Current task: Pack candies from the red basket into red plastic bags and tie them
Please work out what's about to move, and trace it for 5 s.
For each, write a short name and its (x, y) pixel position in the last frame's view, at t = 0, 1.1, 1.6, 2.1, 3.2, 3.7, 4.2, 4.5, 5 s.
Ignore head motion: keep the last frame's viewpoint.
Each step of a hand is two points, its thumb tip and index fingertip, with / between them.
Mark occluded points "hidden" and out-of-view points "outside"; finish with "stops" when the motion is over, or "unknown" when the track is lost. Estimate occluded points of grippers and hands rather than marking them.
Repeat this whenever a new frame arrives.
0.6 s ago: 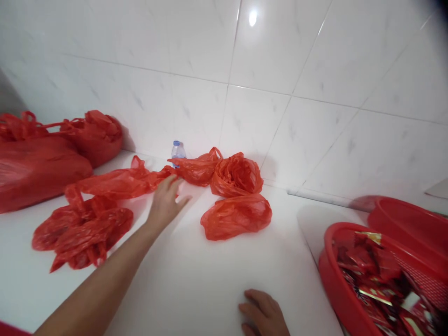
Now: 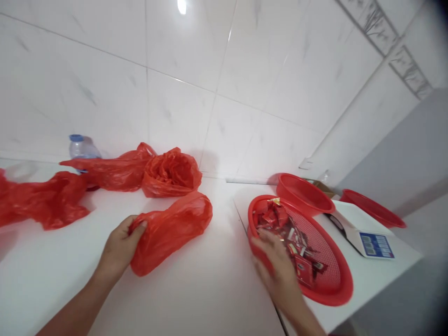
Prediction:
red plastic bag: (171, 231) (172, 227) (187, 232) (185, 230) (188, 233) (178, 230) stops
handful of wrapped candies: hidden (286, 224) (261, 221) (229, 218) (182, 233) stops
handful of wrapped candies: hidden hidden hidden hidden hidden hidden (266, 227) (272, 220) (184, 225)
left hand: (149, 221)/(148, 225) (145, 226)/(151, 226) (159, 224)/(164, 223) (156, 224)/(161, 228) (168, 234)/(162, 225) (160, 225)/(155, 221) stops
right hand: (257, 256)/(252, 241) (288, 218)/(284, 219) unknown

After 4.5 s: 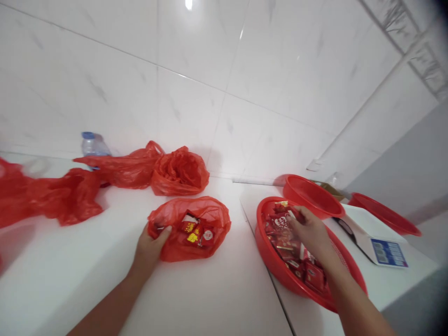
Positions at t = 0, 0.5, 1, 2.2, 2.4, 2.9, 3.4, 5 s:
red plastic bag: (190, 229) (188, 230) (191, 229) (201, 215) (193, 218) (192, 232) (193, 225) (180, 231)
handful of wrapped candies: (283, 222) (193, 224) (183, 227) hidden hidden hidden hidden hidden
left hand: (172, 224)/(166, 219) (170, 226)/(165, 223) (169, 225)/(167, 222) (150, 171)/(157, 159) (152, 170)/(156, 151) (153, 247)/(140, 215) (161, 203)/(165, 200) (182, 203)/(180, 209)
right hand: (287, 218)/(287, 214) (201, 216)/(201, 214) (282, 222)/(294, 212) (261, 192)/(263, 195) (262, 186)/(264, 189) (230, 218)/(245, 198) (225, 201)/(219, 200) (179, 206)/(177, 199)

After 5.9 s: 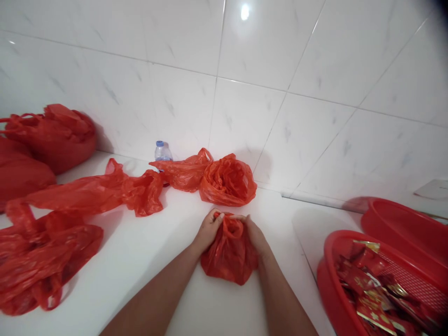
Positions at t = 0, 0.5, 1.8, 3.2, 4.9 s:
red plastic bag: (143, 192) (143, 192) (143, 192) (143, 192) (223, 217)
left hand: (224, 215)/(224, 219) (236, 229)/(230, 226) (231, 227)/(233, 230) (9, 266)/(5, 243) (182, 230)/(179, 227)
right hand: (245, 216)/(232, 219) (238, 224)/(234, 222) (248, 217)/(241, 211) (249, 216)/(248, 212) (255, 212)/(251, 213)

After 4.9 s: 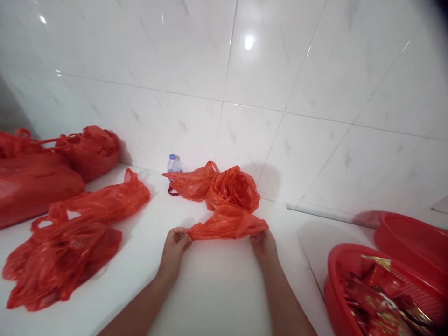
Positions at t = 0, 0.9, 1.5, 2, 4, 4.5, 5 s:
red plastic bag: (227, 225) (244, 242) (262, 258) (247, 250) (254, 278) (254, 277) (242, 265)
left hand: (190, 235)/(187, 232) (221, 241)/(223, 241) (232, 252)/(228, 256) (222, 243)/(222, 246) (222, 246)/(219, 253) (228, 254)/(228, 265) (228, 246)/(230, 249)
right hand: (259, 221)/(254, 223) (272, 248)/(267, 246) (257, 260)/(250, 257) (266, 261)/(259, 258) unknown

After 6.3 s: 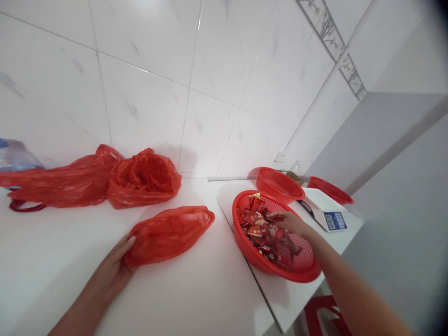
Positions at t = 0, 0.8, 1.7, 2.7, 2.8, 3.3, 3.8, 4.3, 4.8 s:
red plastic bag: (168, 234) (169, 234) (171, 231) (163, 229) (164, 227) (153, 234) (157, 239) (161, 247) (164, 234)
handful of wrapped candies: (270, 220) (265, 215) (170, 226) (154, 225) (154, 225) hidden hidden hidden hidden
left hand: (138, 238)/(140, 225) (140, 238)/(142, 225) (143, 245)/(149, 222) (130, 240)/(133, 218) (129, 240)/(132, 218) (103, 215)/(102, 186) (128, 189)/(124, 162) (141, 265)/(104, 237) (123, 215)/(130, 208)
right hand: (277, 225)/(269, 218) (268, 212)/(267, 203) (183, 215)/(181, 211) (196, 215)/(212, 197) (192, 217)/(202, 199) (219, 202)/(214, 201) (224, 201)/(219, 196) (200, 236)/(206, 194) (208, 199)/(198, 198)

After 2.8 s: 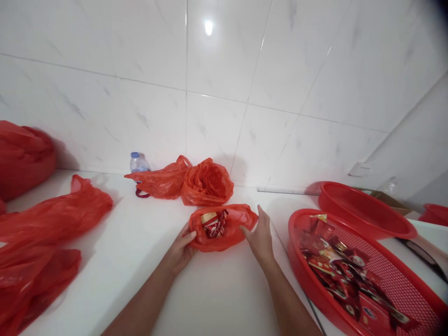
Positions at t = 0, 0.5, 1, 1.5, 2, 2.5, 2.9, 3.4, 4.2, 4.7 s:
red plastic bag: (221, 229) (216, 233) (223, 239) (221, 247) (224, 235) (218, 242) (222, 251) stops
left hand: (197, 232)/(198, 214) (186, 209)/(186, 186) (208, 192)/(205, 170) (205, 257)/(181, 225) (195, 211)/(199, 206) unknown
right hand: (245, 225)/(255, 209) (277, 216)/(271, 214) (286, 217)/(278, 209) (258, 247)/(262, 205) (267, 210)/(255, 208) (221, 222)/(220, 212) (220, 221)/(223, 227) (228, 224)/(223, 223) (224, 235)/(224, 223) (224, 230)/(225, 227)

